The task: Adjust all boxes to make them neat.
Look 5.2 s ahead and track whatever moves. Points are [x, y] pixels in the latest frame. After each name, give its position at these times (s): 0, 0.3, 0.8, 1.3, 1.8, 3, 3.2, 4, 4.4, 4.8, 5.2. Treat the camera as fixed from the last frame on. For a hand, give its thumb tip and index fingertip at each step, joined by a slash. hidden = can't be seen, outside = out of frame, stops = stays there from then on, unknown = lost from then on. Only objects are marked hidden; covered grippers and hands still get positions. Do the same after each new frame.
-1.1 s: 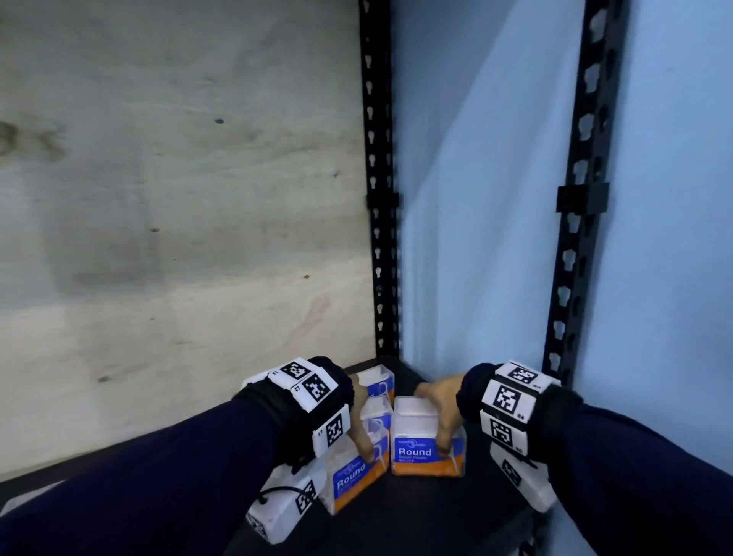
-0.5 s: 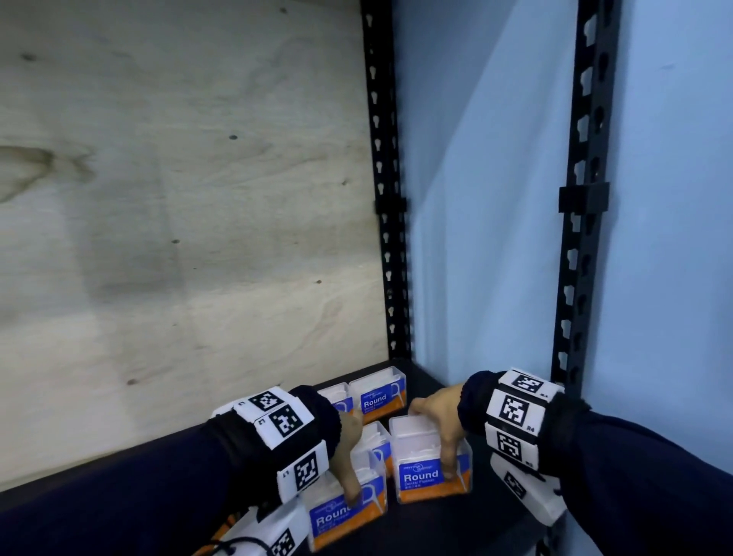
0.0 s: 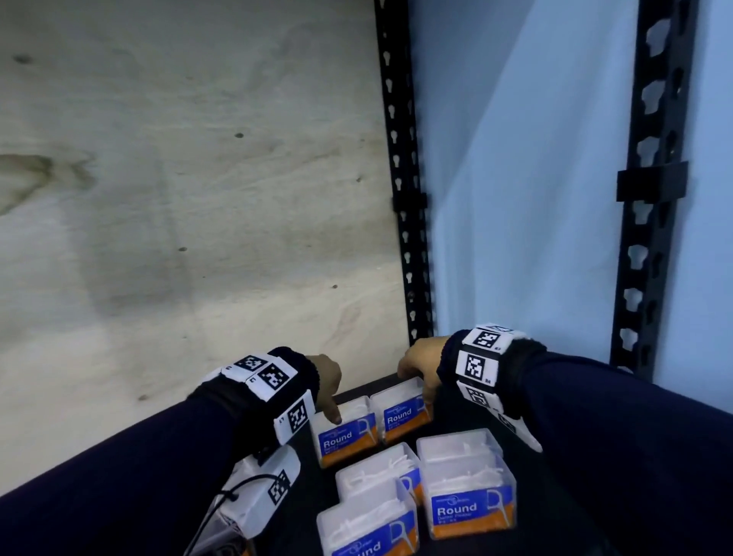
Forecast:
clear Round floss pick box with blue-orange label: [379, 475] [379, 475] [379, 475] [379, 475] [378, 485] [358, 454] [362, 448] [366, 440] [372, 445] [380, 444] [380, 445]
clear Round floss pick box with blue-orange label: [458, 448] [458, 448] [458, 448] [458, 448] [455, 454] [415, 427] stops
clear Round floss pick box with blue-orange label: [345, 432] [345, 430] [344, 430] [343, 429] [347, 449] stops
clear Round floss pick box with blue-orange label: [403, 410] [402, 411] [400, 408] [399, 408] [394, 396] stops
left hand: [340, 417]/[324, 392] [336, 434]/[324, 415] [337, 431]/[330, 409] [342, 427]/[333, 400] [383, 458]/[378, 449] [366, 441]/[341, 422] [370, 436]/[352, 411] [353, 459]/[334, 410] [353, 448]/[349, 407] [354, 443]/[349, 409] [355, 442]/[351, 408]
right hand: [426, 403]/[399, 371] [414, 399]/[391, 380] [409, 397]/[390, 380] [409, 401]/[387, 371] [452, 454]/[435, 437] [430, 419]/[404, 394] [429, 420]/[406, 393] [426, 423]/[397, 391] [428, 405]/[417, 382] [431, 403]/[425, 386] [431, 404]/[424, 385]

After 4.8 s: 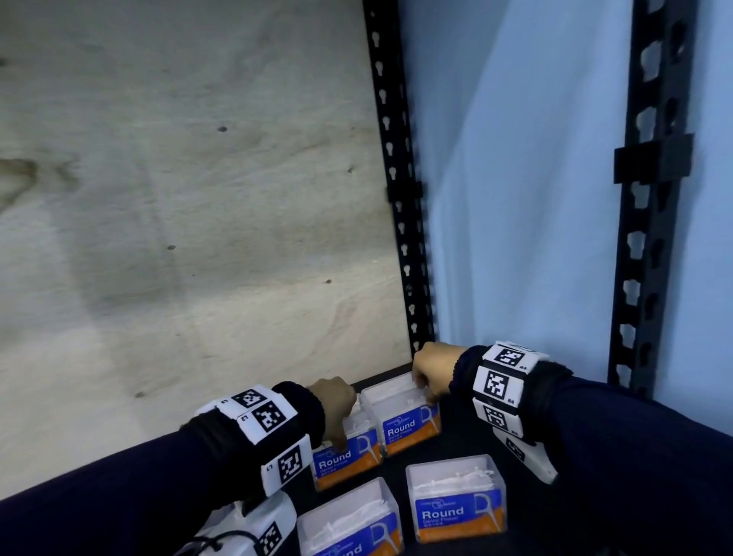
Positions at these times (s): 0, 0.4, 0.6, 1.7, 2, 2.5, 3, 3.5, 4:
clear Round floss pick box with blue-orange label: [350, 526] [350, 526] [350, 526] [366, 486] [362, 480] [360, 471] stops
clear Round floss pick box with blue-orange label: [456, 499] [456, 499] [456, 499] [425, 453] [418, 448] stops
clear Round floss pick box with blue-orange label: [407, 421] [406, 420] [407, 422] [395, 418] [395, 418] [395, 418] [393, 412] stops
left hand: [345, 441]/[342, 406] [345, 441]/[344, 405] [347, 444]/[350, 403] [350, 473]/[344, 451] [340, 468]/[338, 451] [343, 463]/[344, 433] [358, 493]/[343, 396] [360, 494]/[360, 395] [352, 459]/[361, 434]
right hand: [426, 401]/[421, 383] [426, 402]/[420, 382] [416, 408]/[408, 379] [436, 440]/[407, 409] [429, 438]/[400, 406] [426, 432]/[394, 398] [425, 465]/[384, 374] [417, 457]/[384, 379] [433, 424]/[411, 401]

